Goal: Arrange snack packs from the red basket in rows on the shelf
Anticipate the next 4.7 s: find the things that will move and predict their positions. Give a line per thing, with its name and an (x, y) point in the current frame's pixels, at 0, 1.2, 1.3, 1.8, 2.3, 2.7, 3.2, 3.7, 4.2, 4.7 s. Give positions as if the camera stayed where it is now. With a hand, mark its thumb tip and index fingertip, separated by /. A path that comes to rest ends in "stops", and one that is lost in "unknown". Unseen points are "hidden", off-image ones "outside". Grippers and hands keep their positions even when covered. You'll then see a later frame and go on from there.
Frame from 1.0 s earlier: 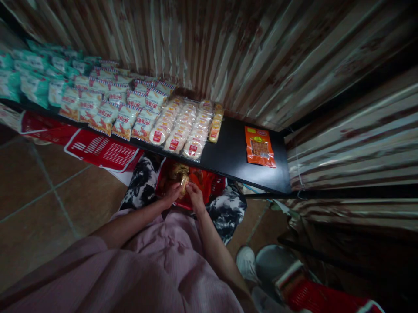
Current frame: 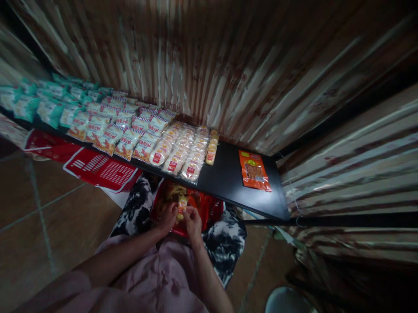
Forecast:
small yellow snack pack: (182, 206) (182, 202) (182, 201) (197, 197) (206, 188) (209, 179) (211, 173) (212, 167) (211, 161) (210, 161)
right hand: (185, 209)/(186, 210) (187, 213)/(183, 209) (188, 213)/(184, 209) (199, 207)/(200, 203) (210, 195)/(209, 191) (214, 186)/(213, 185) (216, 180)/(215, 180) (216, 173)/(215, 174) (215, 168)/(214, 168) (215, 168)/(213, 168)

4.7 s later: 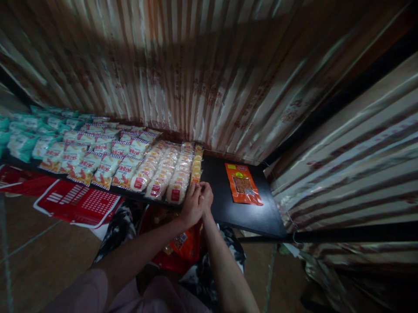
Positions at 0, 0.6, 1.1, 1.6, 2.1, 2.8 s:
left hand: (200, 197)/(203, 187) (190, 199)/(196, 188) (191, 200)/(196, 189) (192, 200)/(197, 188) (191, 200)/(196, 187) (189, 217)/(195, 210)
right hand: (199, 187)/(199, 187) (198, 185)/(197, 187) (204, 182)/(202, 183) (198, 179)/(198, 174) (197, 181)/(203, 175) (189, 240)/(185, 229)

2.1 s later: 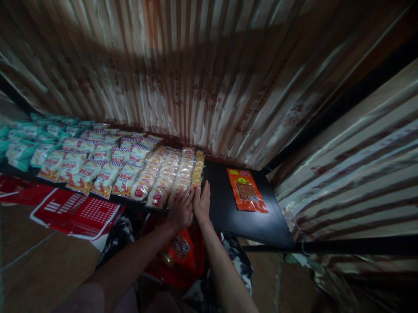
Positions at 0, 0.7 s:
left hand: (194, 209)/(199, 195) (192, 228)/(199, 220)
right hand: (199, 189)/(205, 182) (192, 253)/(188, 241)

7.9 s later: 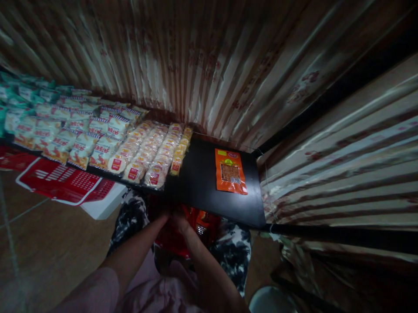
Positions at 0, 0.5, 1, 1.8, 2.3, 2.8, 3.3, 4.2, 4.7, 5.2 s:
small yellow snack pack: hidden hidden (174, 213) (171, 236) (174, 230) (175, 224) (170, 222) (168, 224) (165, 226) (171, 226)

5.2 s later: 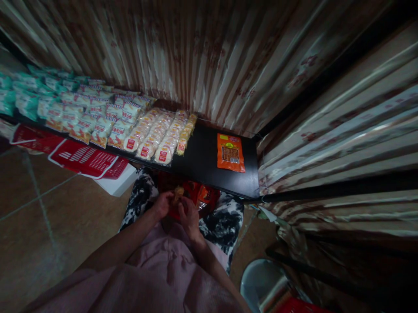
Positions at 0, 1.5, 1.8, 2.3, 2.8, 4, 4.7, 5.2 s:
small yellow snack pack: (178, 195) (184, 184) (184, 181) (182, 174) (183, 167) (183, 152) stops
left hand: (174, 196)/(176, 193) (174, 191)/(179, 187) (174, 188)/(179, 184) (172, 184)/(177, 178) (173, 177)/(178, 171) (177, 165)/(182, 160) (174, 164)/(180, 157) (174, 162)/(177, 153)
right hand: (182, 204)/(180, 198) (183, 195)/(182, 189) (184, 190)/(185, 181) (182, 184)/(183, 175) (183, 176)/(185, 167) (182, 158)/(185, 153) (182, 156)/(183, 150) (181, 155)/(183, 150)

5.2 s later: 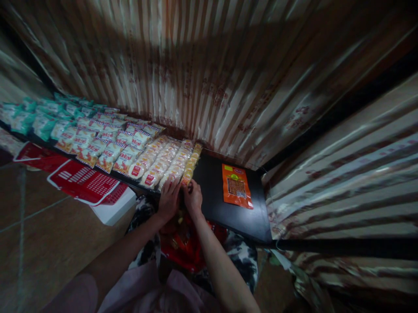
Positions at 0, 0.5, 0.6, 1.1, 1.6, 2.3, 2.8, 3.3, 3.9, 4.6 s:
flat orange snack pack: (236, 186) (236, 186) (236, 186) (236, 186) (236, 186) (236, 186) (236, 186) (236, 186) (237, 190) (254, 209)
left hand: (178, 193)/(182, 184) (177, 195)/(181, 183) (177, 195)/(182, 184) (178, 195)/(182, 184) (178, 195)/(182, 183) (177, 195)/(182, 184) (179, 205)/(186, 194) (187, 223)/(196, 213) (224, 216)/(228, 205) (242, 235)/(245, 223)
right hand: (186, 186)/(188, 180) (186, 187)/(189, 180) (185, 187)/(189, 180) (186, 186)/(189, 180) (186, 186)/(189, 179) (185, 188)/(188, 181) (198, 200)/(198, 192) (218, 205)/(219, 196) (227, 211)/(229, 204) (246, 230)/(242, 222)

